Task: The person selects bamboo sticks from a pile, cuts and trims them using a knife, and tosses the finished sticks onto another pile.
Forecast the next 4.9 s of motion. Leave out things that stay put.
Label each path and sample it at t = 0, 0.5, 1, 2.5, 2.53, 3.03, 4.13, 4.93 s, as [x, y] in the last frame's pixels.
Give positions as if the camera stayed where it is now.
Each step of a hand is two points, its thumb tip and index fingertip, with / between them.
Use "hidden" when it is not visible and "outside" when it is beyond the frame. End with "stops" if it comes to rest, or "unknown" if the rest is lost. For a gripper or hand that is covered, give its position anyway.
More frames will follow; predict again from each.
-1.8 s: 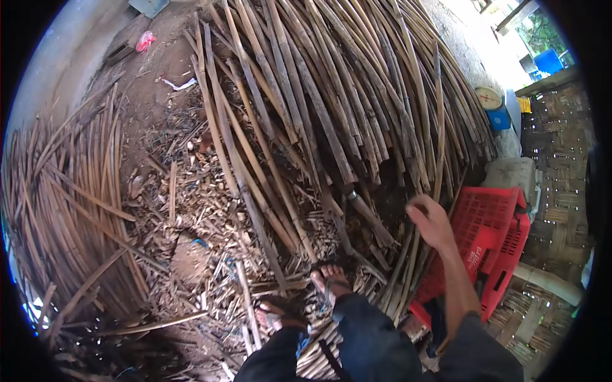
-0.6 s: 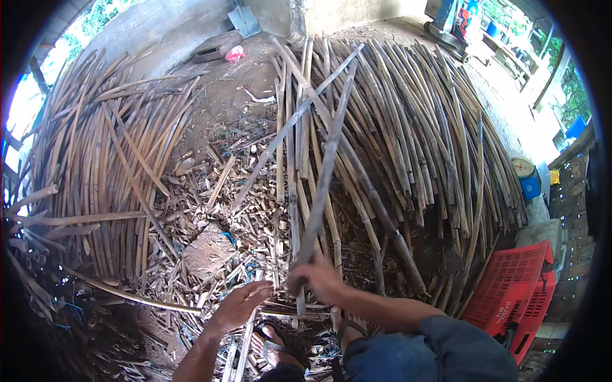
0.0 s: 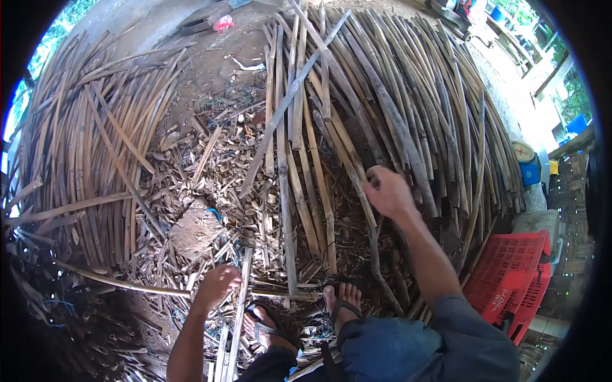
machete with a long wooden handle: [384, 210] [384, 210] [384, 210] [384, 210] [384, 210] [384, 210] [404, 237] [162, 200]
yellow-brown bamboo stick: [342, 137] [332, 142] [267, 180] [215, 317] [217, 316] [186, 352] [124, 338] [132, 342]
left hand: [234, 270]/[238, 273] [223, 293]/[223, 292] [239, 281]/[243, 265] outside outside unknown
right hand: [368, 186]/[375, 174] [357, 179]/[363, 178] [302, 226]/[298, 230] [249, 184]/[248, 176] [258, 176]/[253, 172] [292, 192]/[282, 197] [425, 273]/[427, 258] [190, 210]/[193, 196]

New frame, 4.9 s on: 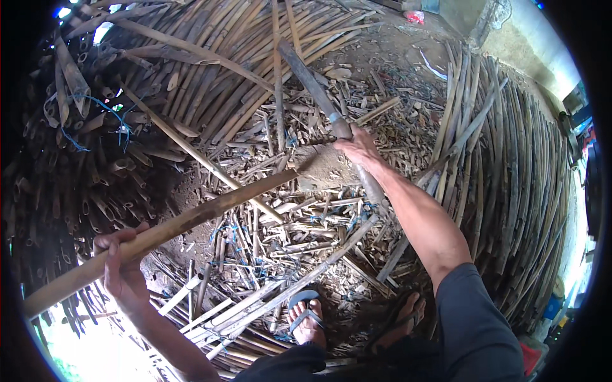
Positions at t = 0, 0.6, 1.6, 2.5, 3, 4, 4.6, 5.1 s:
machete with a long wooden handle: [332, 115] [344, 155] [392, 263] [430, 248] [377, 267] [368, 266] [380, 256] [356, 269]
yellow-brown bamboo stick: [167, 231] [186, 265] [188, 287] [208, 305] [214, 279] [219, 277] [216, 287] [211, 300]
left hand: [112, 248]/[111, 238] [136, 275]/[135, 265] [109, 301]/[119, 289] [144, 318]/[144, 306] [150, 296]/[149, 290] [156, 300]/[151, 290] [166, 307]/[155, 298] [165, 310]/[161, 302]
right hand: [338, 145]/[345, 134] [354, 184]/[358, 173] [371, 294]/[386, 286] [394, 280]/[412, 267] [361, 294]/[376, 284] [356, 291]/[370, 280] [362, 286]/[375, 276] [351, 296]/[366, 284]

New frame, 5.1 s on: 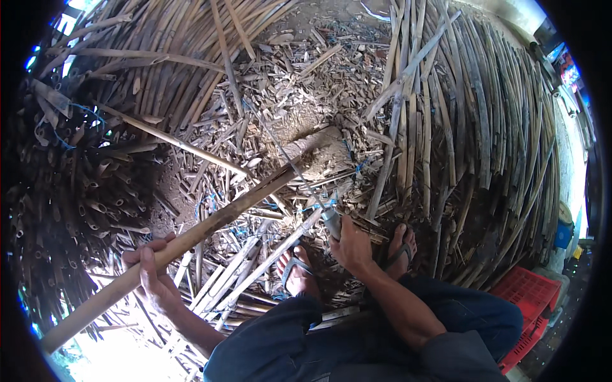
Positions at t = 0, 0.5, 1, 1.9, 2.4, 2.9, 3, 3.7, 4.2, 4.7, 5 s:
machete with a long wooden handle: [318, 199] [332, 167] [329, 152] [353, 167] [344, 158] [331, 184] [346, 172] [338, 187] [440, 104] [321, 138] [328, 171]
yellow-brown bamboo stick: [182, 244] [162, 265] [168, 259] [142, 309] [133, 327] [159, 259] [161, 261] [153, 254] [141, 237] [148, 254] [153, 249]
left hand: [142, 256]/[141, 253] [88, 310]/[107, 306] [117, 280]/[140, 288] [98, 341]/[96, 326] outside/[100, 359] [96, 357]/[93, 332] [92, 346]/[91, 319] [93, 374]/[90, 347] [50, 318]/[50, 270] [62, 335]/[62, 291] [61, 339]/[59, 294]
right hand: [331, 237]/[343, 222] [331, 218]/[348, 207] [326, 218]/[345, 194] [355, 212]/[362, 200] [358, 212]/[367, 194] [344, 227]/[354, 215] [351, 218]/[362, 207] [341, 233]/[353, 223] [371, 171]/[392, 152] [333, 200]/[346, 179] [331, 212]/[348, 196]

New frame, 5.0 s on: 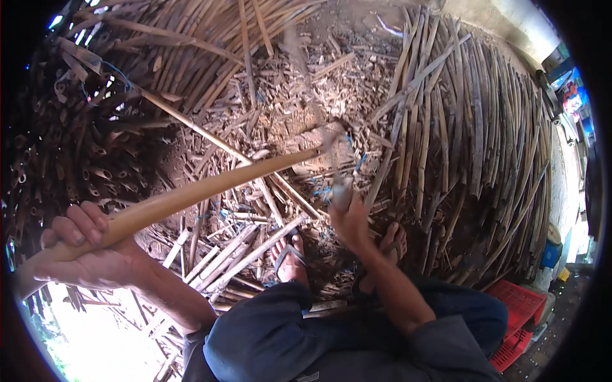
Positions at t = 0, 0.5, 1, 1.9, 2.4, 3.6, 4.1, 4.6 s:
machete with a long wooden handle: [333, 162] [409, 133] [394, 126] [346, 187] [393, 134] [345, 135] [350, 153] [342, 165]
left hand: [47, 284]/[58, 234] [45, 270]/[61, 235] [49, 264]/[69, 241] [56, 260]/[73, 247] [51, 259]/[74, 253] [63, 243]/[85, 257] [65, 239]/[86, 257] [64, 229]/[83, 247]
right hand: [332, 200]/[348, 188] [349, 176]/[364, 170] [354, 180]/[363, 170] [343, 215]/[349, 206] [347, 169]/[363, 164] [339, 190]/[344, 180] [343, 195]/[349, 188] [340, 204]/[345, 198]

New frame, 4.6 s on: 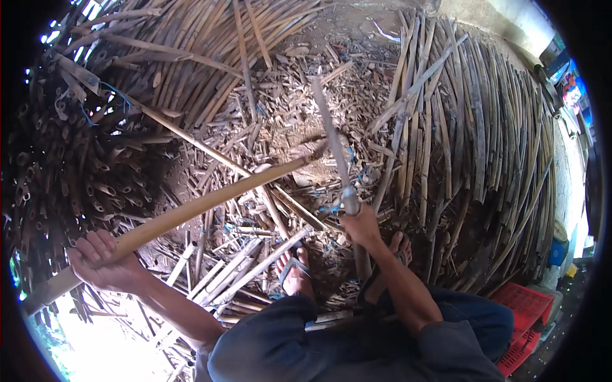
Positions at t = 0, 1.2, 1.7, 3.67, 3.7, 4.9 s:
machete with a long wooden handle: [344, 177] [335, 184] [327, 186] [339, 146] [342, 148] [329, 192]
yellow-brown bamboo stick: [172, 218] [168, 220] [169, 218] [177, 216] [178, 217] [196, 259]
left hand: [71, 248]/[89, 265] [73, 247]/[92, 263] [73, 246]/[92, 266] [81, 248]/[98, 264] [81, 248]/[97, 264] [139, 304]/[141, 291]
right hand: [343, 216]/[348, 209] [336, 213]/[350, 204] [332, 211]/[343, 203] [337, 198]/[343, 188] [335, 200]/[341, 191] [335, 204]/[341, 194]

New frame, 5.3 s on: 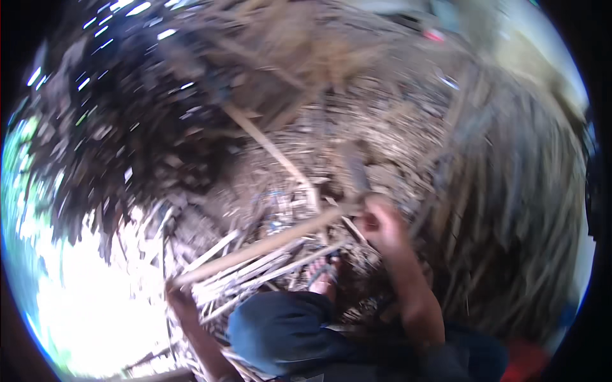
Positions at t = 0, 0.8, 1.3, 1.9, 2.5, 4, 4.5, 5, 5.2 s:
yellow-brown bamboo stick: [263, 246] [229, 240] [155, 240] hidden hidden hidden hidden hidden hidden
tan bamboo stick with a gray split end: hidden hidden hidden [566, 214] [563, 222] hidden [384, 132] [381, 163] [389, 172]
left hand: [175, 283]/[171, 274] [260, 234]/[265, 229] [165, 245]/[164, 241] [392, 263]/[397, 256] [414, 263]/[422, 263] [311, 171]/[308, 156] [254, 95]/[259, 84] [234, 130]/[254, 117] [243, 134]/[267, 122]
right hand: [372, 203]/[365, 205] [362, 215]/[364, 202] [402, 201]/[396, 208] [517, 213]/[515, 217] [539, 247]/[543, 258] [565, 254]/[570, 251] [513, 234]/[521, 234] [518, 229]/[523, 229] [511, 230]/[518, 225]

